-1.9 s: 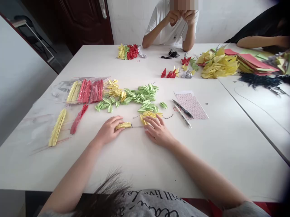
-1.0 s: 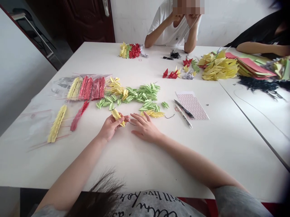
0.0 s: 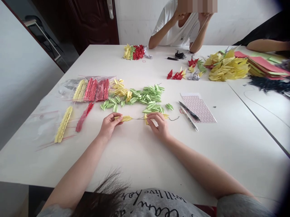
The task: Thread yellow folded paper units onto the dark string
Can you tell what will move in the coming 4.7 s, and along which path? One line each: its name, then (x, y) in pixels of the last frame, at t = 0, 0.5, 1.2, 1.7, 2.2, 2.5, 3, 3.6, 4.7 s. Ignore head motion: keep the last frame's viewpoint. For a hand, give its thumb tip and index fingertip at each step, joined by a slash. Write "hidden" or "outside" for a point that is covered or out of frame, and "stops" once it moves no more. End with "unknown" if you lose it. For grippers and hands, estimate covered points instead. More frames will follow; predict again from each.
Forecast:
left hand: (123, 117)/(121, 116) (110, 119)/(116, 116) (114, 125)/(121, 119) (113, 121)/(117, 117) (138, 124)/(142, 116) (141, 122)/(141, 120) (140, 123)/(139, 124) (137, 120)/(136, 121) (136, 117)/(137, 116)
right hand: (149, 119)/(146, 120) (148, 127)/(137, 118) (144, 122)/(144, 122) (144, 124)/(144, 119) (145, 123)/(144, 118) (145, 123)/(143, 119) (147, 125)/(143, 120) (152, 118)/(148, 115) (140, 119)/(138, 119)

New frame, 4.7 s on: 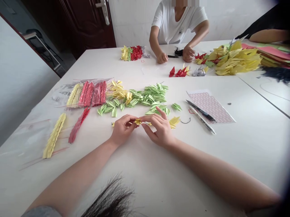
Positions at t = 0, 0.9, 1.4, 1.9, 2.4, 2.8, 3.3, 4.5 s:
dark string threaded with yellow folded paper units: (141, 122) (143, 123) (147, 123) (153, 124) (152, 125) (146, 126) (151, 129) (148, 128)
left hand: (139, 122)/(139, 121) (143, 128)/(144, 119) (142, 124)/(141, 123) (145, 125)/(140, 115) (144, 126)/(143, 125) (145, 127)/(144, 126) (145, 128)/(142, 126) (141, 128)/(145, 122)
right hand: (144, 124)/(141, 124) (144, 125)/(144, 124) (147, 122)/(144, 116) (194, 117)/(192, 117) (170, 115)/(172, 121) (149, 118)/(145, 119) (153, 107)/(149, 110) (157, 129)/(147, 127)

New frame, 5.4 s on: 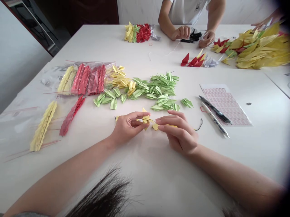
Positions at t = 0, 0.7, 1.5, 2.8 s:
dark string threaded with yellow folded paper units: (154, 125) (153, 122) (151, 120) (151, 121)
left hand: (151, 126)/(149, 114) (149, 124)/(148, 113) (143, 120)/(146, 110) (143, 121)/(149, 116)
right hand: (167, 127)/(156, 131) (163, 130)/(151, 131) (159, 123)/(154, 122) (157, 120)/(151, 120)

